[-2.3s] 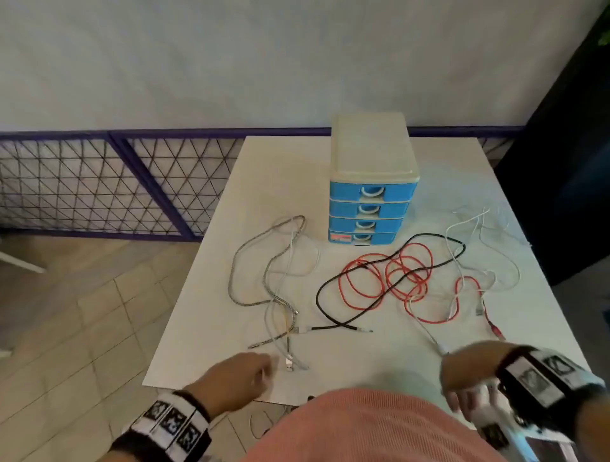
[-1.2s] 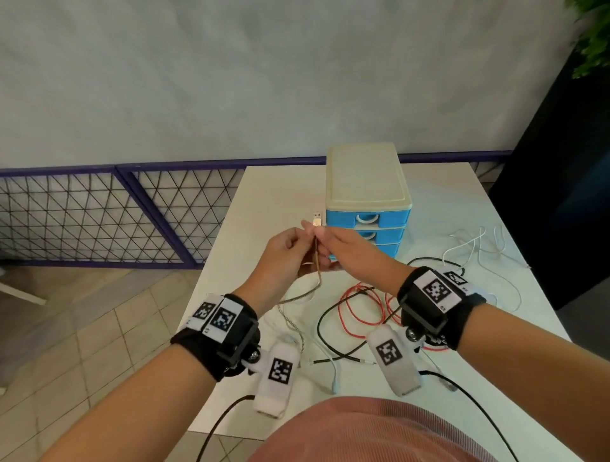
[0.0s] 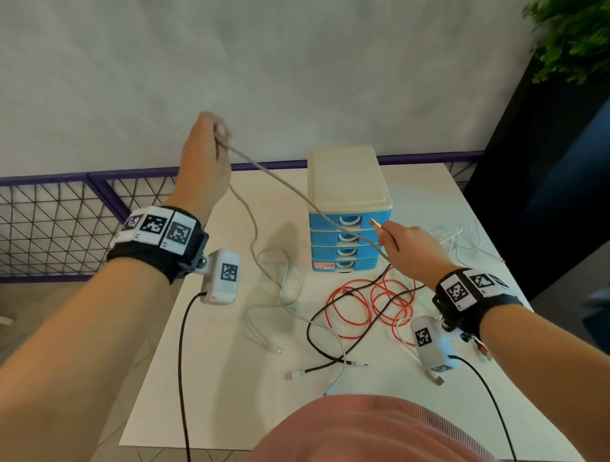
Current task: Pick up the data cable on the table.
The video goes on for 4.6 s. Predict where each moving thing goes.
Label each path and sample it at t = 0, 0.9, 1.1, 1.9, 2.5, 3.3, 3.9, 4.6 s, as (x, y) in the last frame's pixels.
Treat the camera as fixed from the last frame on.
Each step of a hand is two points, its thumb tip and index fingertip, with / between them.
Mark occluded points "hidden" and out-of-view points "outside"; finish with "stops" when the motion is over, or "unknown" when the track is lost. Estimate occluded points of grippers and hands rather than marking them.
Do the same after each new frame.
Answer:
grey braided cable: (272, 175) (279, 295) (309, 320) (306, 277) (293, 275) (322, 279) (289, 287) (298, 286)
pale grey-white cable: (286, 300) (286, 300) (299, 301) (319, 308) (327, 255) (308, 260) (276, 294) (302, 330)
black cable: (329, 310) (329, 310) (329, 310) (329, 310) (329, 310) (329, 310) (329, 310) (343, 312)
left hand: (216, 139)/(229, 137) (262, 356)/(265, 351) (285, 305)/(283, 308) (345, 214)/(348, 234) (242, 296)/(234, 300) (266, 219)/(275, 211) (302, 356)/(303, 349) (323, 251)/(334, 243)
right hand: (381, 230)/(387, 244) (352, 231)/(351, 249) (347, 224)/(357, 243) (323, 169)/(318, 191) (411, 137)/(399, 163) (369, 173)/(361, 198) (365, 202)/(356, 223) (346, 201)/(336, 221)

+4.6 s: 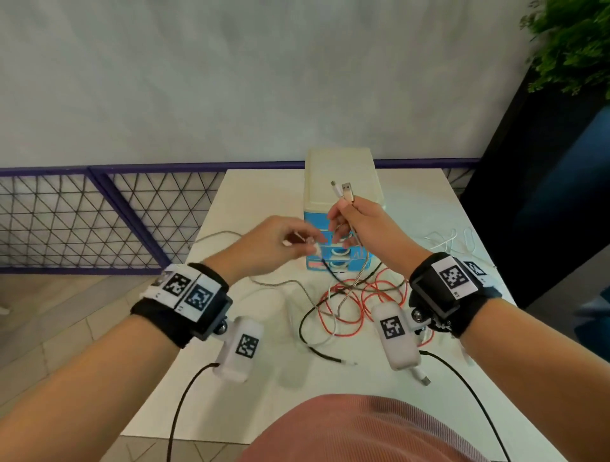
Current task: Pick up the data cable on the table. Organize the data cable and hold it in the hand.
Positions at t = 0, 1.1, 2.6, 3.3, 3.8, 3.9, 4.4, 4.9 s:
grey braided cable: (291, 282) (308, 287) (271, 272) (245, 236) (281, 276) (285, 276) (276, 276) (254, 259)
pale grey-white cable: (291, 324) hidden hidden hidden (297, 330) (293, 317) (282, 296) (281, 293)
black cable: (324, 300) (336, 287) (303, 273) (335, 228) (330, 140) (323, 137) (299, 150) (272, 218)
left hand: (315, 247)/(326, 240) (366, 249)/(360, 225) (315, 197)/(310, 219) (354, 250)/(354, 246) (289, 168)/(306, 186) (286, 170)/(300, 184) (258, 169)/(264, 177) (330, 310)/(338, 314)
right hand: (339, 200)/(329, 218) (341, 183)/(330, 198) (319, 218)/(334, 227) (327, 174)/(332, 196) (357, 171)/(380, 191) (365, 169)/(374, 189) (377, 164)/(376, 188) (365, 179)/(361, 201)

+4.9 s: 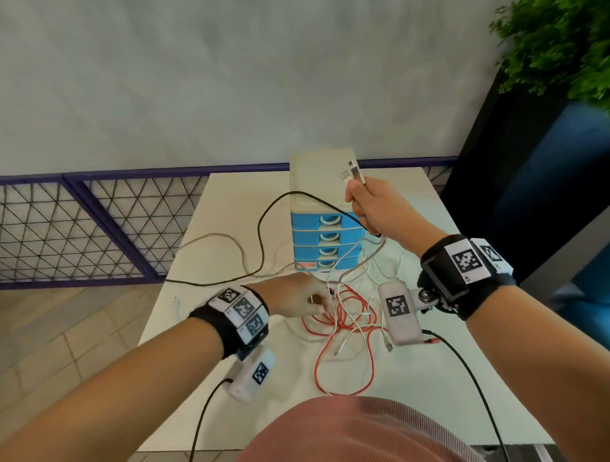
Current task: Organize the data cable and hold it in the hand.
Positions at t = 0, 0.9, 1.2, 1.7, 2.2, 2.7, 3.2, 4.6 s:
grey braided cable: (243, 262) (261, 272) (246, 245) (268, 271) (223, 233) (224, 234) (243, 264) (265, 269)
black cable: (262, 219) (279, 255) (279, 246) (259, 258) (304, 280) (297, 281) (303, 286) (285, 289)
red cable: (345, 324) (361, 307) (374, 308) (317, 301) (311, 313) (312, 314) (323, 315) (334, 313)
white cable: (357, 300) (357, 300) (357, 300) (357, 300) (357, 300) (357, 300) (357, 300) (312, 206)
left hand: (321, 310)/(329, 313) (337, 364)/(339, 362) (336, 284)/(341, 280) (241, 220)/(246, 217) (312, 247)/(302, 265) (299, 213)/(308, 226) (280, 288)/(268, 303) (281, 209)/(281, 234)
right hand: (350, 179)/(348, 200) (360, 204)/(356, 226) (333, 213)/(334, 231) (315, 226)/(321, 247) (308, 226)/(315, 246) (316, 194)/(298, 201) (363, 148)/(351, 164) (331, 196)/(330, 212)

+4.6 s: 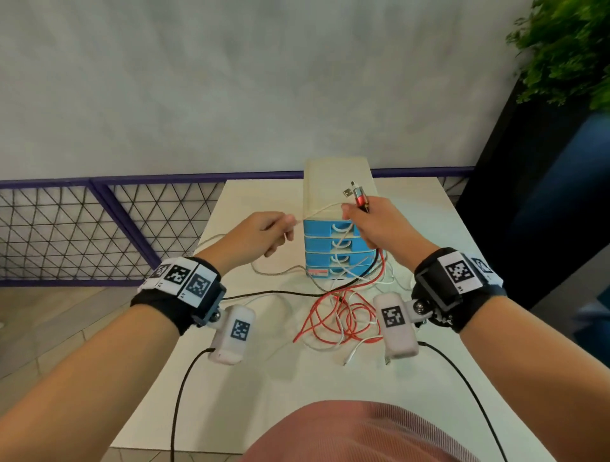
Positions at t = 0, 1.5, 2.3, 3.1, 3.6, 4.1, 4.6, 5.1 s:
grey braided cable: (276, 273) (238, 238) (230, 243) (294, 274) (293, 272) (290, 252) (287, 232) (278, 232)
black cable: (295, 293) (340, 295) (319, 302) (319, 286) (315, 263) (314, 242) (279, 222) (272, 237)
white cable: (324, 211) (334, 286) (349, 300) (365, 255) (343, 249) (339, 256) (329, 226) (321, 258)
thin white cable: (396, 276) (396, 276) (396, 276) (396, 276) (396, 276) (396, 276) (396, 276) (387, 294)
left hand: (294, 215)/(293, 239) (351, 216)/(364, 218) (324, 212)/(329, 225) (325, 192)/(337, 209) (333, 168)/(347, 180) (321, 150)/(330, 158) (253, 119)/(263, 123) (254, 124)/(265, 130)
right hand: (343, 203)/(342, 219) (344, 238)/(343, 232) (363, 299)/(361, 302) (363, 209)/(370, 230) (337, 172)/(338, 204) (334, 169)/(331, 185) (370, 235)/(363, 248) (405, 258)/(400, 262)

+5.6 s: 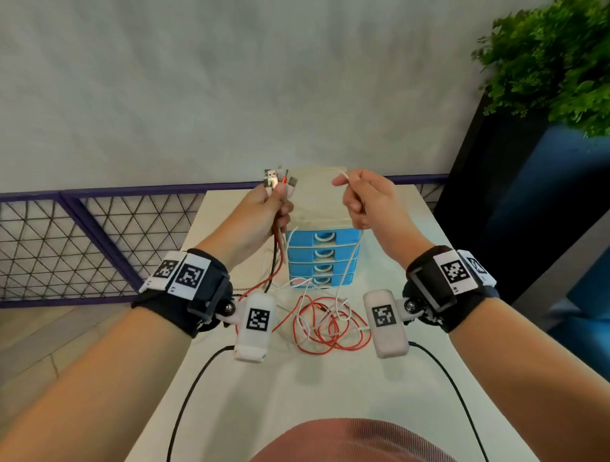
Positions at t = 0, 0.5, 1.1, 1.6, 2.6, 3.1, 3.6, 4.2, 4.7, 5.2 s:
grey braided cable: hidden hidden hidden (257, 296) (265, 297) (264, 300) (269, 300) (268, 301) (275, 295) (275, 298)
black cable: (273, 267) (280, 260) (281, 267) (285, 278) (287, 285) (288, 283) (293, 288) (289, 288) (292, 287) (293, 283)
red cable: (326, 322) (324, 323) (322, 324) (320, 323) (317, 323) (314, 322) (313, 322) (310, 322) stops
white cable: (310, 284) (308, 280) (306, 276) (313, 278) (318, 279) (320, 292) (318, 297) (317, 297) (314, 295) (312, 292)
thin white cable: (355, 252) (316, 189) (308, 257) (305, 223) (346, 244) (338, 258) (337, 260) (335, 260) (329, 262) (321, 261)
left hand: (285, 183)/(294, 193) (285, 190)/(295, 187) (285, 192)/(294, 190) (306, 204)/(318, 204) (310, 212)/(321, 213) (314, 219)/(324, 220) (313, 212)/(322, 224) (308, 214)/(323, 228) (321, 215)/(330, 225) (315, 220)/(323, 210)
right hand: (351, 176)/(338, 186) (327, 217)/(311, 209) (323, 261)/(317, 269) (311, 184)/(297, 177) (333, 168)/(329, 180) (300, 199)/(309, 215) (304, 189)/(305, 213) (297, 191)/(306, 215) (302, 184)/(288, 206) (290, 175)/(282, 195)

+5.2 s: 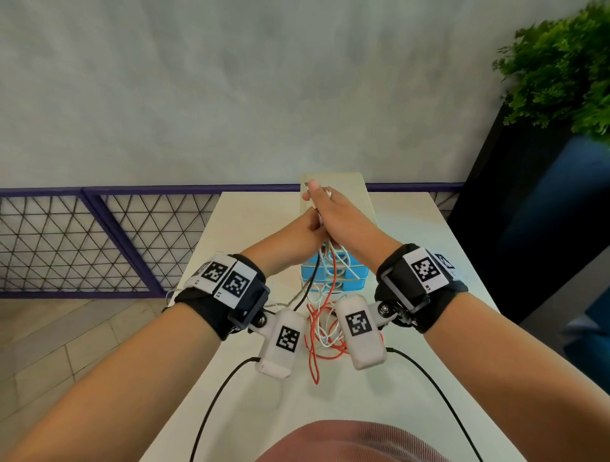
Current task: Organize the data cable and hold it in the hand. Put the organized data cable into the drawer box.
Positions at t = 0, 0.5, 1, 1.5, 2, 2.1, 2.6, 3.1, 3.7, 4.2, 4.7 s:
grey braided cable: (291, 300) (287, 271) (309, 241) (299, 277) (335, 242) (334, 238) (302, 251) (311, 220) (315, 239) (341, 238) (364, 213)
black cable: (309, 286) (299, 268) (314, 239) (309, 252) (335, 238) (334, 235) (321, 243) (311, 215) (291, 242) (351, 233) (362, 213)
red cable: (322, 330) (323, 327) (335, 328) (341, 332) (333, 330) (336, 327) (252, 326) (247, 321) (250, 323) (273, 321) (365, 218)
white cable: (327, 295) (327, 291) (326, 285) (328, 288) (321, 294) (320, 256) (321, 254) (311, 234) (315, 254) (336, 257) (369, 209)
thin white cable: (345, 265) (345, 265) (364, 242) (369, 245) (344, 250) (344, 249) (340, 251) (325, 241) (333, 264) (356, 267) (369, 214)
left hand: (332, 224)/(340, 215) (324, 200)/(334, 200) (312, 260)/(306, 267) (300, 264)/(294, 231) (327, 258)/(333, 262) (298, 269)/(305, 272) (228, 281)/(235, 279) (243, 242)/(233, 229) (221, 271)/(222, 263) (314, 261)/(315, 225) (369, 234)/(367, 246)
right hand: (310, 179)/(300, 198) (309, 182)/(303, 192) (364, 136)/(358, 155) (364, 144)/(360, 163) (368, 147)/(360, 167) (382, 148)/(375, 168) (410, 152)/(403, 171) (432, 144)/(423, 159) (436, 138)/(425, 150) (396, 151)/(387, 166) (368, 163)/(352, 180)

